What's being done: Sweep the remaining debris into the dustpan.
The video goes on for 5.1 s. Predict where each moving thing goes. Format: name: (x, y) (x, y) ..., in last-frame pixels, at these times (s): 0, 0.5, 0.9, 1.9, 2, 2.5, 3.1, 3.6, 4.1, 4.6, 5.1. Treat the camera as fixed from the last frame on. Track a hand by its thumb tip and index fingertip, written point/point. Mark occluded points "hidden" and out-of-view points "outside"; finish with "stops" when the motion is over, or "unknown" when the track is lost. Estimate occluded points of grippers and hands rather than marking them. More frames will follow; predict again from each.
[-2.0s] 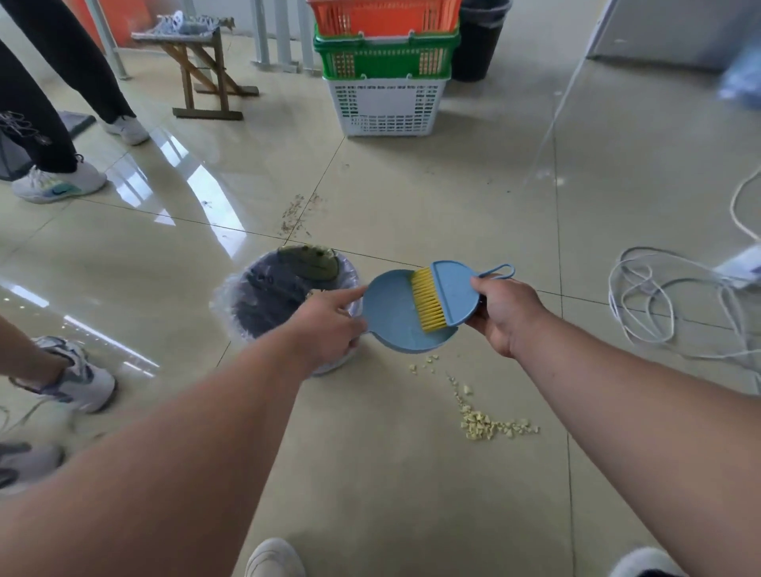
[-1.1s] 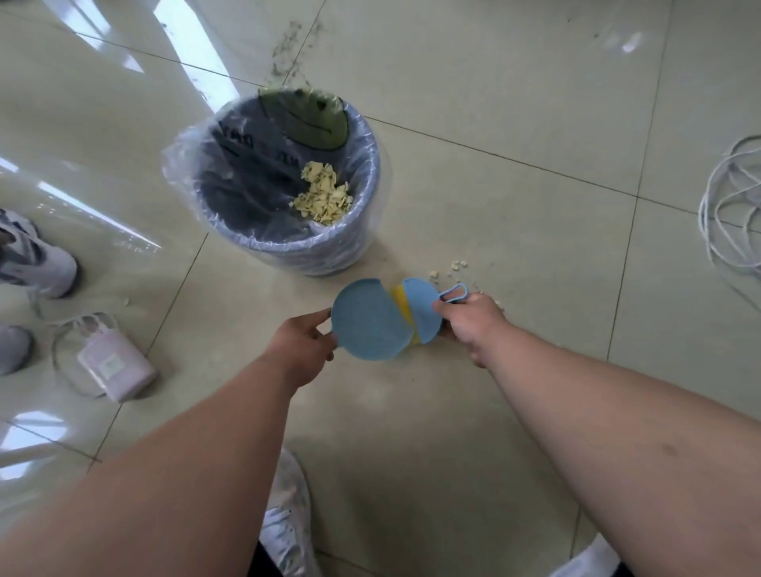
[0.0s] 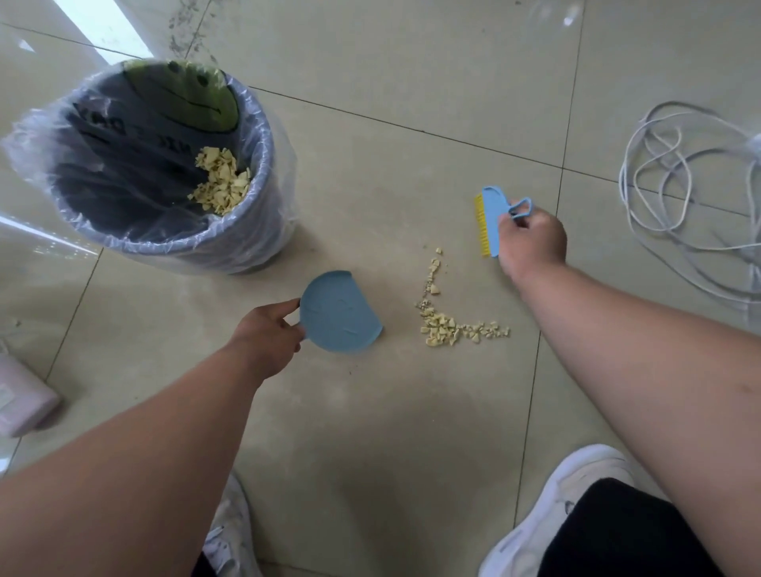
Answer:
small blue dustpan: (339, 312) (351, 323) (362, 324) (372, 329) (372, 331) (374, 333) (365, 334) (353, 336) (354, 335) (357, 351) (348, 351)
blue hand brush with yellow bristles: (492, 221) (435, 301) (484, 286) (468, 295) (509, 302) (450, 319) (370, 323) (431, 278) (394, 321) (429, 339) (363, 332)
pile of pale yellow debris: (446, 327) (438, 331) (441, 333) (441, 333) (441, 333) (425, 327) (363, 337) (359, 343) (358, 344) (362, 363) (346, 359)
left hand: (306, 321)/(306, 295) (318, 332)/(319, 303) (329, 332)/(330, 304) (340, 331)/(340, 305) (339, 330)/(340, 305) (339, 330)/(346, 306) (341, 344)/(338, 328) (307, 349)/(307, 362) (307, 346)/(306, 362) (311, 355)/(306, 366) (315, 355)/(304, 371)
right hand: (507, 218)/(502, 218) (458, 332)/(441, 319) (509, 316)/(493, 291) (491, 323)/(477, 296) (524, 324)/(514, 302) (445, 340)/(450, 322) (381, 346)/(377, 320) (446, 297)/(438, 279) (420, 351)/(402, 323) (425, 361)/(433, 341) (369, 353)/(371, 327)

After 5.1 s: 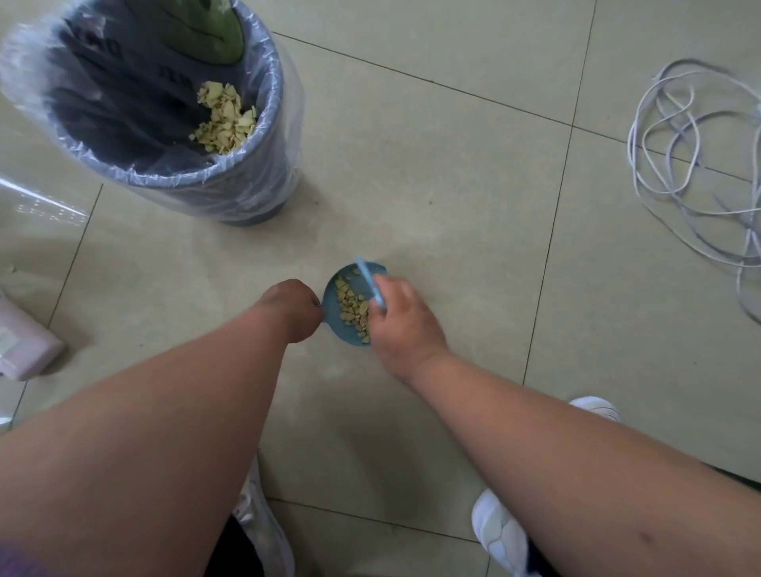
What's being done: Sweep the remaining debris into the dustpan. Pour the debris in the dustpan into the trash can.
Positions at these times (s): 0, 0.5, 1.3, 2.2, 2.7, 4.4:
small blue dustpan: (353, 303) (343, 303) (326, 309) (321, 313) (325, 307) (81, 109)
blue hand brush with yellow bristles: (370, 282) (420, 279) (445, 264) (428, 260) (352, 287) (81, 40)
pile of pale yellow debris: (353, 308) (344, 313) (329, 318) (326, 322) (333, 315) (171, 135)
left hand: (320, 307)/(310, 322) (299, 306)/(293, 320) (276, 315)/(266, 317) (269, 321)/(260, 326) (274, 309)/(280, 311) outside
right hand: (376, 302)/(378, 278) (421, 300)/(425, 284) (452, 283)/(448, 284) (434, 279)/(431, 276) (361, 302)/(356, 308) (99, 9)/(89, 30)

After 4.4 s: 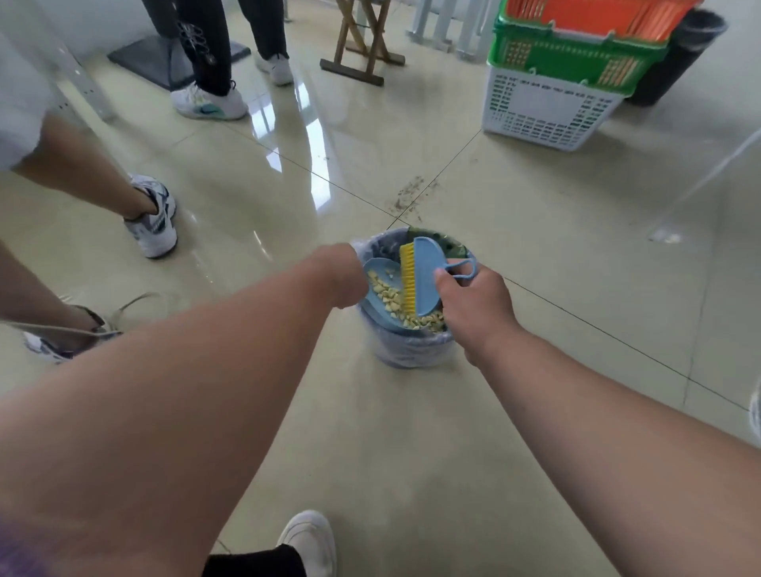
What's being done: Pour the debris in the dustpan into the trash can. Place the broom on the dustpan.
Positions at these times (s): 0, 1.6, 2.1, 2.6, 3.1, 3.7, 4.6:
small blue dustpan: (388, 294) (394, 290) (475, 272) (708, 296) outside (688, 385) (567, 432)
blue hand brush with yellow bristles: (424, 276) (455, 296) (528, 251) (719, 295) outside (689, 395) (563, 437)
pile of pale yellow debris: (397, 305) hidden (430, 305) stops
left hand: (347, 284)/(345, 287) (352, 259)/(349, 264) (425, 274)/(427, 278) (662, 307)/(666, 326) outside (637, 438)/(637, 423) (550, 504)/(539, 474)
right hand: (440, 268)/(431, 274) (483, 276)/(474, 289) (559, 232)/(545, 246) (721, 325)/(710, 312) outside (686, 440)/(665, 413) (563, 472)/(558, 463)

